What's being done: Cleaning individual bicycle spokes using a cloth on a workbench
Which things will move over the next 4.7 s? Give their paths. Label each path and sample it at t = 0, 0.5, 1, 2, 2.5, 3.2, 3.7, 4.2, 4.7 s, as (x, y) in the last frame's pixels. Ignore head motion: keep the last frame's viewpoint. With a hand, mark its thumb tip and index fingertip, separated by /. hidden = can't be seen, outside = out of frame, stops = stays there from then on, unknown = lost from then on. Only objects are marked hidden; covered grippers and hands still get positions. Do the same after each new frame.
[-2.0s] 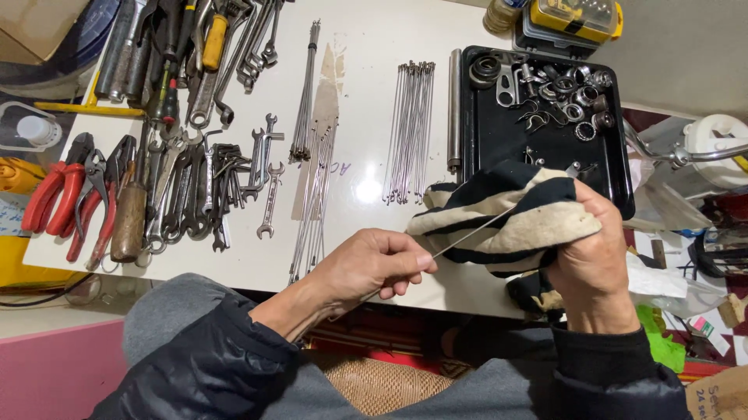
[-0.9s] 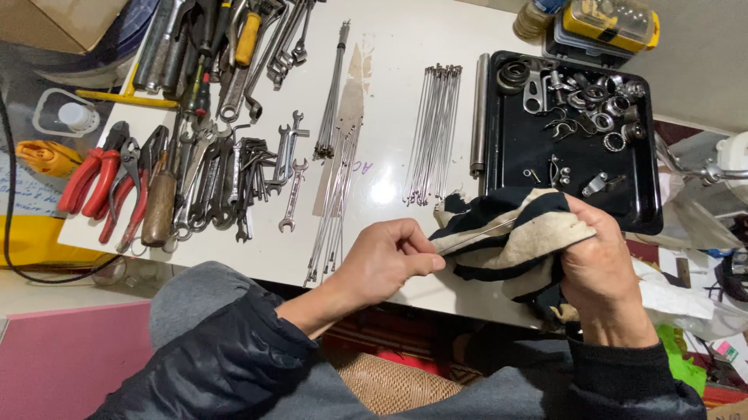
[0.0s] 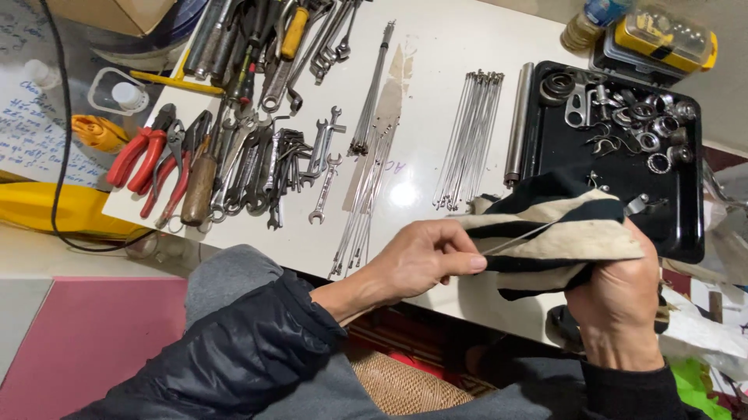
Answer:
black and cream striped cloth: (553, 231) (530, 237) (529, 236) (512, 239) (530, 238) (534, 238) (537, 240) (528, 240) (529, 238)
metal bicycle spoke: (486, 252) (478, 280) (475, 282) (471, 272) (477, 286) (477, 288) (476, 278) (480, 290) (484, 294)
left hand: (483, 265)/(476, 266) (491, 275)/(501, 287) (493, 296)/(472, 286) (490, 275)/(484, 276) (490, 291)/(487, 288) (492, 287)/(494, 291) (488, 294)/(480, 281) (494, 300)/(488, 295) (496, 299)/(497, 306)
right hand: (585, 218)/(576, 196) (594, 217)/(587, 210) (583, 206)/(561, 188) (538, 237)/(530, 221) (575, 227)/(565, 208) (588, 227)/(573, 205) (580, 217)/(568, 198) (579, 225)/(568, 206) (583, 221)/(568, 202)

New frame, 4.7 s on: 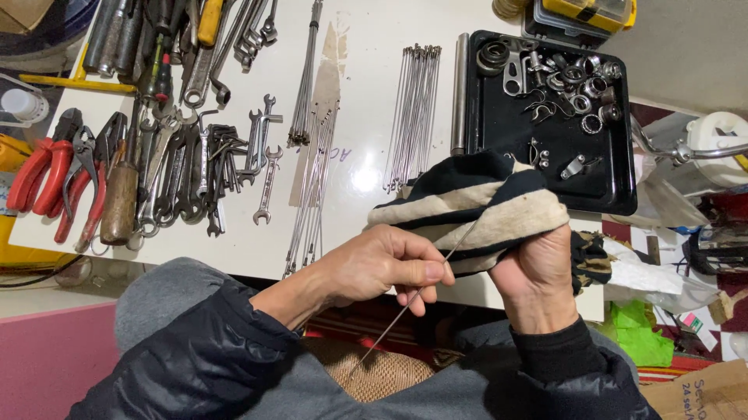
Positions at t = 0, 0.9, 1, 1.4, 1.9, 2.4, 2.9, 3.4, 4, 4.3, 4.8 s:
black and cream striped cloth: (475, 210) (477, 207) (483, 207) (491, 202) (495, 210) (512, 204) (503, 203) (467, 229) (461, 236) (505, 214) (563, 219)
metal bicycle spoke: (434, 273) (425, 267) (428, 259) (432, 244) (440, 234) (457, 240) (449, 237) (453, 218) (451, 218) (448, 236) (403, 201)
left hand: (445, 276)/(448, 282) (444, 257)/(444, 266) (442, 257)/(440, 261) (442, 266)/(429, 260) (429, 250)/(430, 241) (431, 255)/(442, 261) (432, 263)/(426, 264) (431, 263)/(421, 254) (436, 264)/(427, 256) (432, 266)/(432, 261) (417, 199)/(408, 203)
right hand: (522, 187)/(507, 170) (524, 183)/(511, 160) (522, 182)/(508, 155) (543, 180)/(532, 163) (544, 188)/(526, 166) (561, 171)/(547, 157) (562, 166)/(539, 147) (481, 209)/(474, 199) (464, 219)/(462, 214) (531, 191)/(528, 173) (586, 213)/(569, 186)

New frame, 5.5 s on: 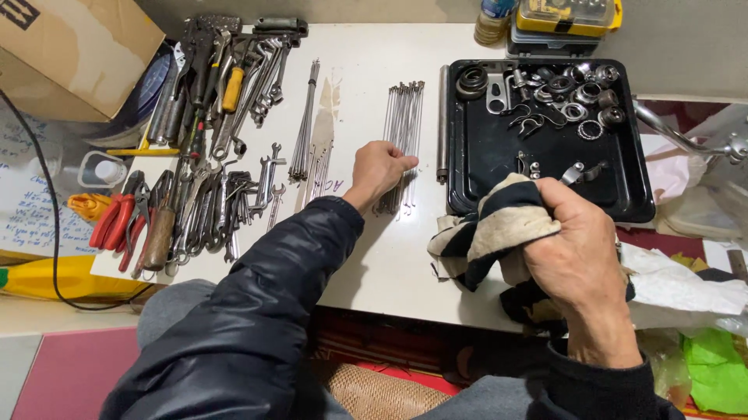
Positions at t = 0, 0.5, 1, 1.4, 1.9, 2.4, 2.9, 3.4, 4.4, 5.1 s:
black and cream striped cloth: (497, 228) (495, 226) (484, 226) (504, 215) (426, 209) (474, 183) (423, 216) (437, 214) (416, 202) (451, 191)
metal bicycle spoke: hidden hidden hidden (306, 219) (428, 185) (451, 211) (453, 187) (460, 181) (443, 200) (442, 212)
left hand: (417, 159)/(401, 167) (331, 217)/(299, 221) (322, 226)/(304, 232) (305, 217)/(305, 221) (391, 226)/(406, 220) (401, 245)/(412, 248) (403, 235)/(409, 233) (402, 241)/(404, 240) (399, 240)/(407, 243) (397, 239)/(408, 245)
right hand: (525, 223)/(505, 205) (505, 194)/(485, 199) (492, 185)/(483, 205) (539, 184)/(531, 163) (424, 220)/(412, 205) (510, 151)/(502, 142) (433, 200)/(426, 200) (428, 206)/(423, 199) (431, 210)/(434, 188) (459, 190)/(469, 164)

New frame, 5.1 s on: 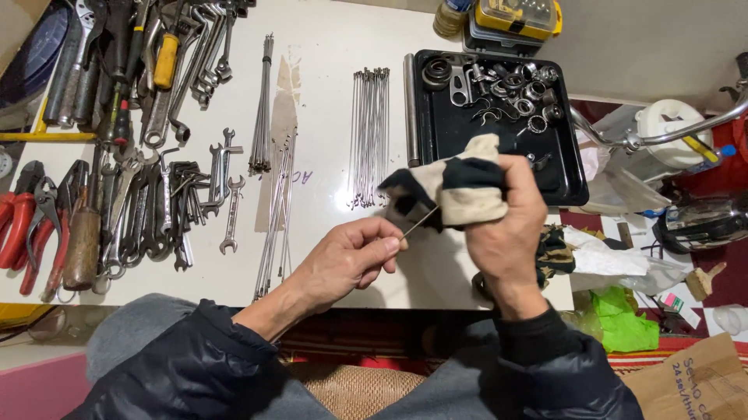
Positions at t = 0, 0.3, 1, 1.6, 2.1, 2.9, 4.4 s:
black and cream striped cloth: (453, 189) (410, 209) (425, 203) (450, 189) (463, 184) (489, 200) (453, 223)
metal bicycle spoke: (437, 209) (431, 179) (446, 195) (442, 210) (451, 210) (447, 219) (435, 220)
left hand: (395, 240)/(405, 245) (387, 222)/(396, 226) (398, 241)/(409, 243) (395, 250)/(406, 255) (394, 251)/(408, 256) (380, 261)/(392, 268) (380, 256)/(394, 261)
right hand: (461, 187)/(472, 162) (419, 250)/(410, 187) (427, 185)/(429, 176) (467, 167)/(476, 162) (496, 157)/(500, 151) (527, 158)/(524, 154) (497, 162)/(490, 152)

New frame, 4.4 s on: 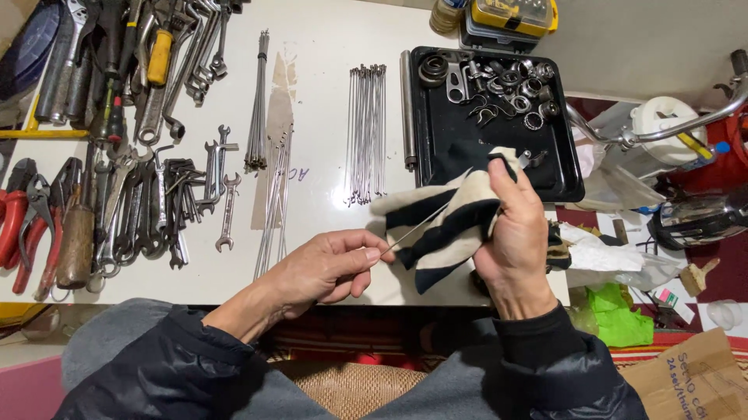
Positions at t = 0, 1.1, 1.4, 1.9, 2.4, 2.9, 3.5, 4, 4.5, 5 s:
black and cream striped cloth: (450, 219) (461, 253) (452, 237) (436, 244) (416, 231) (432, 200) (411, 205) (417, 234) (402, 241) (421, 267)
metal bicycle spoke: (432, 216) (413, 219) (414, 224) (415, 204) (422, 200) (409, 209) (402, 224) (370, 218) (410, 224) (484, 138)
left hand: (378, 252)/(391, 257) (357, 241)/(367, 236) (352, 244)/(366, 241) (353, 235)/(361, 229) (377, 238)/(383, 232) (370, 238)/(375, 231) (364, 240)/(371, 239) (352, 217)/(361, 210) (373, 238)/(389, 229) (389, 250)/(397, 238)
right hand: (494, 158)/(488, 147) (493, 180)/(485, 196) (485, 189)/(478, 194) (506, 166)/(483, 171) (429, 192)/(421, 177) (447, 193)/(450, 192) (433, 220)/(426, 217) (425, 220)/(430, 219) (404, 224)/(403, 222) (446, 206)/(434, 191)

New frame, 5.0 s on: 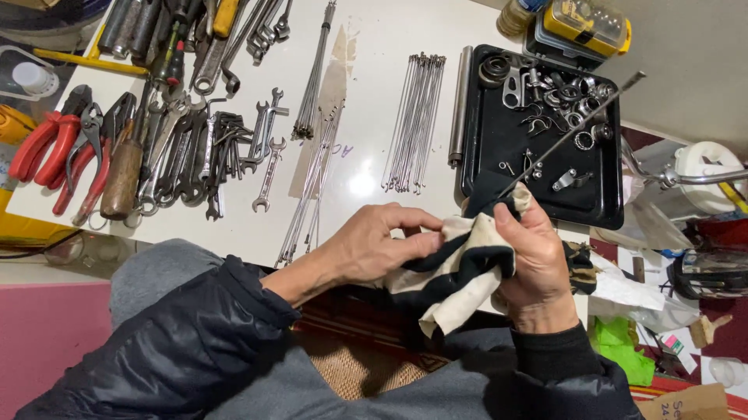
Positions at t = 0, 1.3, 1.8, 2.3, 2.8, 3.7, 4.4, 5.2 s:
black and cream striped cloth: (462, 262) (500, 240) (461, 240) (443, 198) (465, 196) (501, 174) (497, 173) (468, 185)
metal bicycle spoke: (559, 145) (498, 206) (502, 177) (476, 187) (467, 209) (467, 205) (460, 195) (448, 198)
left hand: (437, 240)/(445, 229) (424, 240)/(437, 244) (428, 219)/(443, 218) (419, 224)/(432, 228) (406, 232)/(418, 240) (409, 230)/(420, 239) (405, 227)/(411, 231) (384, 224)/(398, 228)
right hand: (499, 207)/(489, 191) (590, 184)/(593, 160) (490, 200)/(496, 191) (448, 214)/(433, 198) (461, 206)/(458, 198) (531, 170)/(521, 170) (505, 166)/(502, 163) (455, 203)/(459, 182)

